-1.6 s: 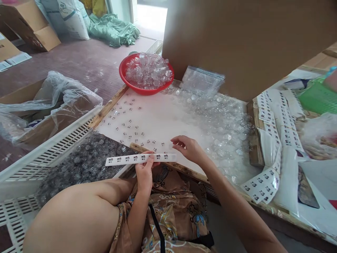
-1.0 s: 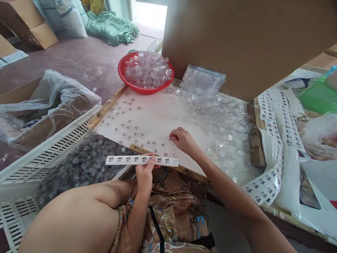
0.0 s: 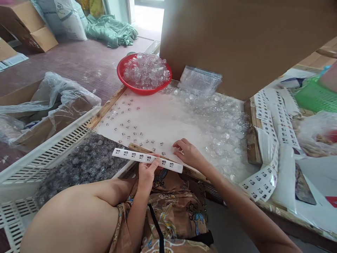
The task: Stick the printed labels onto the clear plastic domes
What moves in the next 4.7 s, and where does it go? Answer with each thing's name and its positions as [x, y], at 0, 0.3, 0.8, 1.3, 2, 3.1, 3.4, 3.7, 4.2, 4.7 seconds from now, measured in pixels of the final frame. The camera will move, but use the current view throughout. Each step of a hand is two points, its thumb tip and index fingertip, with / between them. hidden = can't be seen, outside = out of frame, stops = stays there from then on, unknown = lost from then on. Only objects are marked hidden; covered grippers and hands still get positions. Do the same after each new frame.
white strip of printed labels: [147, 159] [148, 158] [147, 158] [147, 159] [148, 159] [154, 172] [153, 160] [151, 158] [154, 158] [158, 160]
left hand: [160, 158]/[159, 156] [160, 158]/[159, 156] [160, 158]/[159, 156] [160, 158]/[159, 156] [161, 158]/[159, 156] [168, 167]/[170, 167] [158, 160]/[160, 156] [156, 156]/[156, 151] [157, 157]/[158, 153] [161, 160]/[163, 157]
right hand: [177, 152]/[174, 149] [175, 145]/[174, 142] [174, 152]/[173, 148] [180, 149]/[175, 147] [184, 148]/[183, 147] [185, 154]/[185, 152] [186, 155]/[185, 153] [180, 156]/[177, 156] [181, 143]/[183, 145] [169, 145]/[170, 145]

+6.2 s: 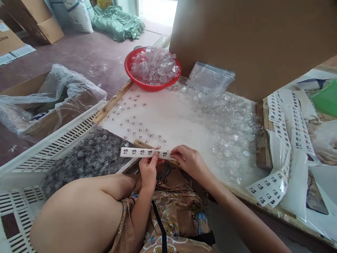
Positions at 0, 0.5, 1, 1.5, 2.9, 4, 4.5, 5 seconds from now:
white strip of printed labels: [156, 154] [155, 153] [156, 153] [157, 153] [158, 155] [163, 156] stops
clear plastic dome: hidden [180, 137] [169, 133] stops
clear plastic dome: hidden hidden hidden hidden hidden [186, 145] [175, 141] [174, 142]
right hand: [174, 155]/[172, 156] [180, 136]/[180, 137] [171, 133]/[167, 131] [167, 155]/[164, 155] [175, 141]/[172, 141] [187, 144]/[187, 146] [176, 140]/[173, 136] [163, 155]/[160, 154]

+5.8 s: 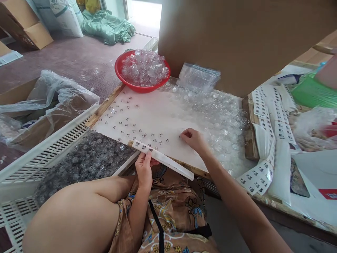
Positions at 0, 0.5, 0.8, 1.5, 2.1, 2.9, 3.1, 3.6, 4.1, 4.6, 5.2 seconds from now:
white strip of printed labels: [163, 159] [165, 159] [161, 158] [168, 163] [167, 163] [121, 163] [126, 164] [143, 160] [145, 157] [175, 161] [208, 124]
left hand: [150, 152]/[152, 149] [152, 152]/[152, 148] [151, 152]/[153, 151] [153, 152]/[154, 153] [152, 152]/[154, 152] [99, 159]/[100, 152] [103, 159]/[105, 149] [115, 154]/[120, 151] [138, 154]/[138, 147] [167, 155]/[160, 149] [213, 116]/[201, 111]
right hand: [182, 136]/[183, 137] [170, 141]/[169, 137] [157, 153]/[156, 152] [185, 128]/[188, 129] [184, 130]/[184, 126] [93, 139]/[93, 120] [90, 139]/[88, 125] [123, 129]/[118, 129] [163, 167]/[157, 167] [206, 159]/[208, 142] [209, 133]/[210, 123]

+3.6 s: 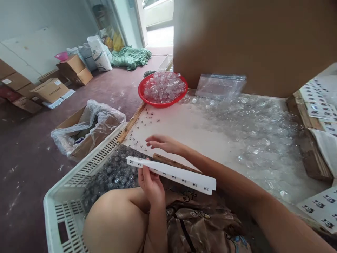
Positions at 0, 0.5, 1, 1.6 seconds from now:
white strip of printed labels: [170, 172] [172, 169] [204, 174] [234, 136]
left hand: [145, 166]/[148, 163] [165, 166]/[164, 159] [194, 167]/[186, 162] [238, 129]/[223, 124]
right hand: [150, 143]/[146, 143] [191, 181]/[185, 180] [243, 174]/[243, 154] [243, 143]/[243, 132]

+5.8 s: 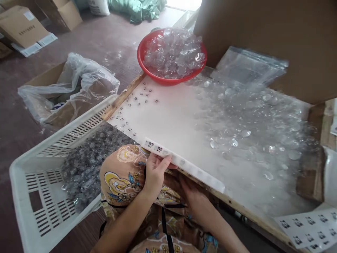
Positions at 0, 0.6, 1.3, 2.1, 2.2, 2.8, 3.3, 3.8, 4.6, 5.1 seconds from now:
white strip of printed labels: [183, 164] [181, 163] [189, 173] stops
clear plastic dome: hidden hidden hidden hidden hidden hidden hidden [191, 145] [185, 141] [171, 140]
left hand: [171, 155]/[168, 153] [183, 165]/[181, 160] [187, 167]/[182, 166] [187, 167]/[181, 166] [187, 167]/[181, 166] [185, 166]/[180, 166] stops

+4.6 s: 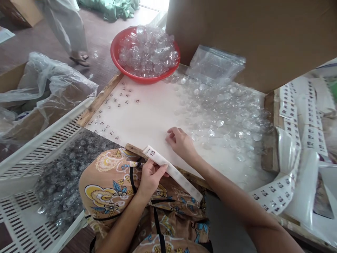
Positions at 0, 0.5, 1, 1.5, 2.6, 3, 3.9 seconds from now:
clear plastic dome: [168, 139] [155, 140] stops
left hand: [169, 165]/[165, 165] [168, 165]/[165, 165] [170, 165]/[165, 162] [168, 163]/[165, 159] [164, 162]/[162, 163] [165, 163]/[162, 159] [166, 163]/[162, 163]
right hand: [169, 138]/[167, 135] [178, 126]/[173, 124] [166, 137]/[165, 134] [153, 150]/[155, 147] [170, 140]/[168, 139] [152, 151]/[150, 150] [171, 141]/[171, 142]

